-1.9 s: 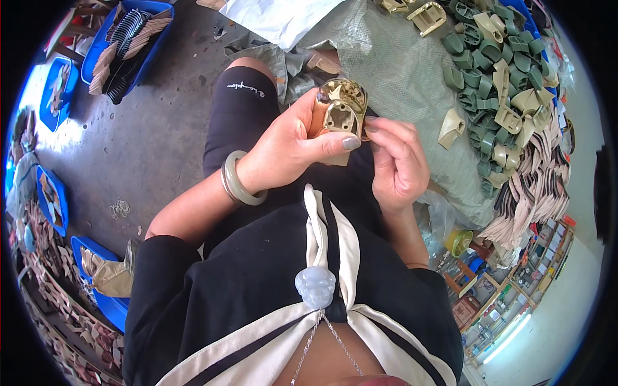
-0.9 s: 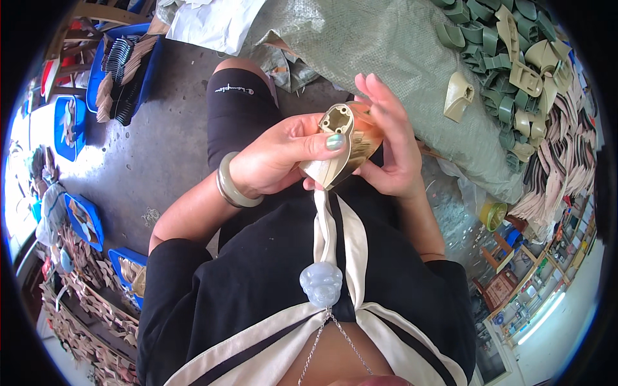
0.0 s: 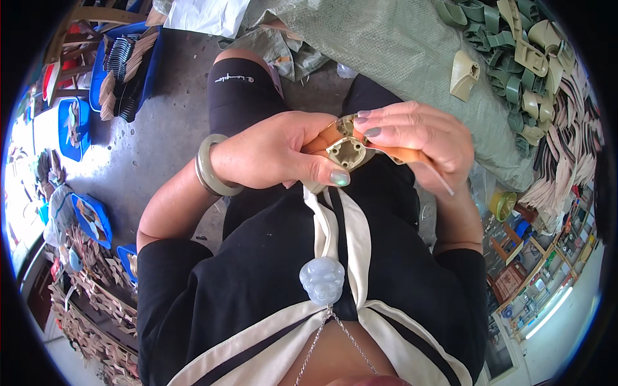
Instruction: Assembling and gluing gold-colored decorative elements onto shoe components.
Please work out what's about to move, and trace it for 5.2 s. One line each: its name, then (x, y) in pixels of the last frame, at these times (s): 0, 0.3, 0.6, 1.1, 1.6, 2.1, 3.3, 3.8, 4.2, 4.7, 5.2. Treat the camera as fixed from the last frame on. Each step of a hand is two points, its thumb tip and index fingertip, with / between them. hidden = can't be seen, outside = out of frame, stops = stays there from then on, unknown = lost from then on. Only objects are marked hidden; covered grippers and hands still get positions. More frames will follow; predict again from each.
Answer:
beige shoe heel with gold foil wrap: (343, 152) (334, 138) (340, 123) (349, 116) (353, 117) (357, 114) (340, 120) (332, 105) (336, 109) (333, 90) (335, 93)
left hand: (347, 182)/(346, 156) (343, 150)/(346, 136) (346, 125)/(357, 118) (352, 92)/(372, 108) (344, 75)/(365, 110) (328, 69)/(373, 118) (315, 70)/(356, 78) (298, 67)/(341, 58) (300, 62)/(352, 65) (298, 39)/(343, 51) (313, 38)/(349, 58)
right hand: (371, 150)/(375, 132) (378, 134)/(370, 115) (369, 128)/(373, 103) (366, 112)/(377, 85) (368, 129)/(377, 84) (389, 132)/(385, 83) (372, 160)/(370, 126) (338, 199)/(352, 123) (352, 160)/(354, 133) (374, 120)/(369, 101) (358, 126)/(361, 110)

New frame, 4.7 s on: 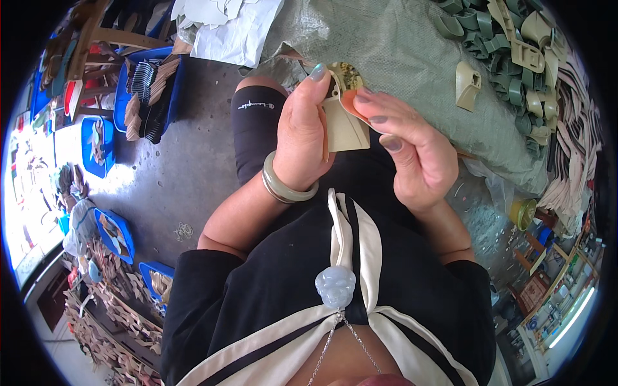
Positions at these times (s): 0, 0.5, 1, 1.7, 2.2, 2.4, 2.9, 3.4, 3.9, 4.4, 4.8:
beige shoe heel with gold foil wrap: (345, 111) (347, 113) (363, 118) (362, 129) (362, 129) (365, 136) (359, 139) (358, 130) (374, 115) (370, 104) (368, 112)
left hand: (312, 68)/(351, 76) (324, 66)/(357, 81) (345, 75)/(377, 93) (342, 81)/(375, 93) (343, 83)/(376, 99) (345, 89)/(377, 99) (346, 94)/(378, 99) (362, 98)/(376, 100) (370, 145)/(365, 89) (371, 136)/(361, 75) (373, 133)/(369, 77)
right hand: (381, 134)/(375, 119) (370, 142)/(370, 127) (379, 111)/(375, 78) (365, 127)/(355, 82) (366, 125)/(356, 83) (381, 127)/(362, 90) (372, 102)/(355, 96) (369, 138)/(365, 79) (378, 135)/(384, 111) (373, 120)/(380, 102) (382, 88)/(377, 98)

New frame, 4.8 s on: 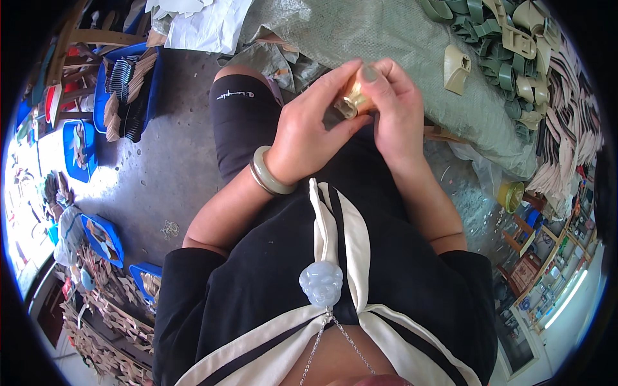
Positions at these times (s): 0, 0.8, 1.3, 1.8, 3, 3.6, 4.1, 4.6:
beige shoe heel with gold foil wrap: (354, 96) (346, 86) (311, 78) (306, 77) (335, 54) (326, 63) (326, 71) (330, 79)
left hand: (359, 118)/(354, 59) (318, 78)/(339, 63) (258, 45)/(325, 46) (239, 40)/(316, 53) (327, 82)/(319, 96) (303, 51)/(351, 62) (334, 82)/(322, 66) (310, 65)/(329, 77)
right hand: (369, 71)/(364, 81) (345, 116)/(350, 67) (385, 81)/(378, 67) (350, 104)/(342, 108) (348, 85)/(348, 108) (340, 97)/(348, 119) (347, 83)/(354, 81) (344, 81)/(351, 85)

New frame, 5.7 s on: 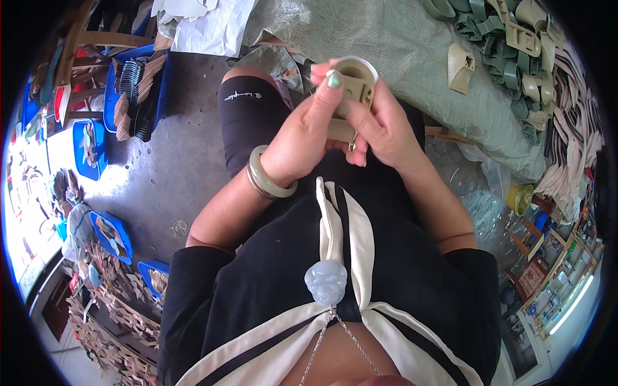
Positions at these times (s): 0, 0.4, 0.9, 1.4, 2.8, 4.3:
beige shoe heel with gold foil wrap: (351, 98) (364, 137) (366, 137) (370, 109) (355, 114) (357, 78)
left hand: (328, 72)/(369, 103) (364, 121)/(376, 164) (382, 123)/(381, 145) (332, 76)/(385, 96) (345, 78)/(370, 108) (349, 73)/(344, 50)
right hand: (350, 95)/(334, 69) (368, 173)/(334, 102) (356, 173)/(328, 75) (427, 84)/(345, 57) (356, 107)/(336, 76) (371, 67)/(373, 53)

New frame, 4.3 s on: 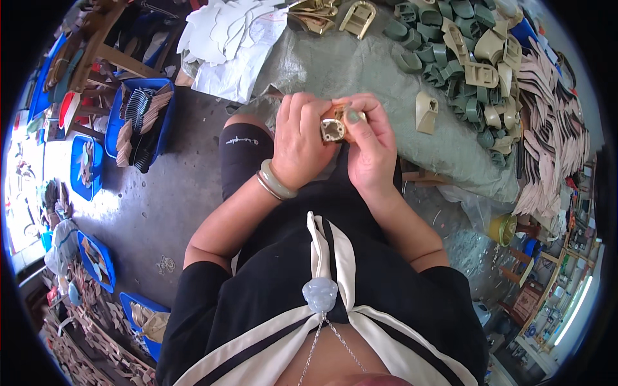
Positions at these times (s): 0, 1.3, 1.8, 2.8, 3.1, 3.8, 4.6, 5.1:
beige shoe heel with gold foil wrap: (338, 125) (307, 130) (318, 86) hidden hidden hidden hidden hidden
white curved heel wrap piece: hidden hidden hidden (206, 26) (305, 142) (366, 129) (366, 88) (384, 90)
left hand: (333, 122)/(329, 104) (288, 133)/(304, 95) (306, 128)/(310, 98) (202, 39)/(195, 27) (291, 135)/(314, 118) (348, 112)/(364, 105) (347, 71)/(362, 71) (370, 79)/(383, 78)
right hand: (347, 117)/(350, 106) (315, 134)/(307, 115) (329, 93)/(326, 70) (328, 107)/(321, 93) (320, 130)/(336, 86) (389, 142)/(388, 141) (448, 131)/(450, 119) (469, 84)/(469, 61)

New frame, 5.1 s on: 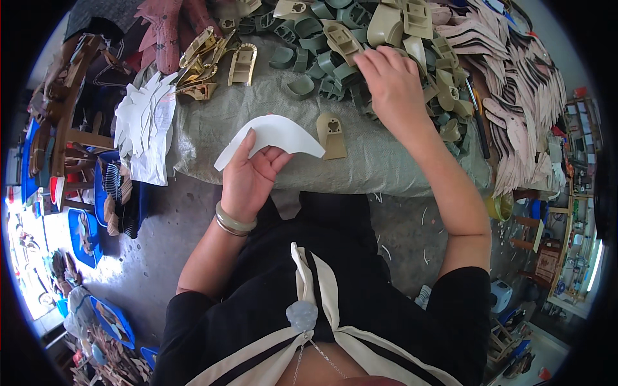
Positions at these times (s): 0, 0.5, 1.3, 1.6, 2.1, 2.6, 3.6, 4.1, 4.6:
white curved heel wrap piece: (272, 132) (266, 124) (210, 158) (209, 160) (212, 164) (204, 184) (221, 183) (240, 198) (256, 210)
beige plastic shoe heel: (391, 56) (356, 87) (246, 149) (240, 154) (245, 157) (241, 197) (249, 178) (228, 168) (251, 180)
left hand: (249, 131)/(271, 119) (250, 122)/(273, 106) (209, 148)/(237, 128) (208, 149)/(236, 132) (211, 151)/(240, 137) (204, 171)/(241, 144) (274, 259)/(278, 240) (212, 164)/(223, 159) (241, 171)/(250, 168)
right hand: (376, 80)/(363, 55) (391, 96)/(378, 66) (249, 167)/(254, 144) (245, 170)/(247, 149) (249, 170)/(251, 151) (247, 209)/(246, 206) (259, 189)/(259, 167) (289, 169)/(282, 146) (274, 182)/(278, 172)

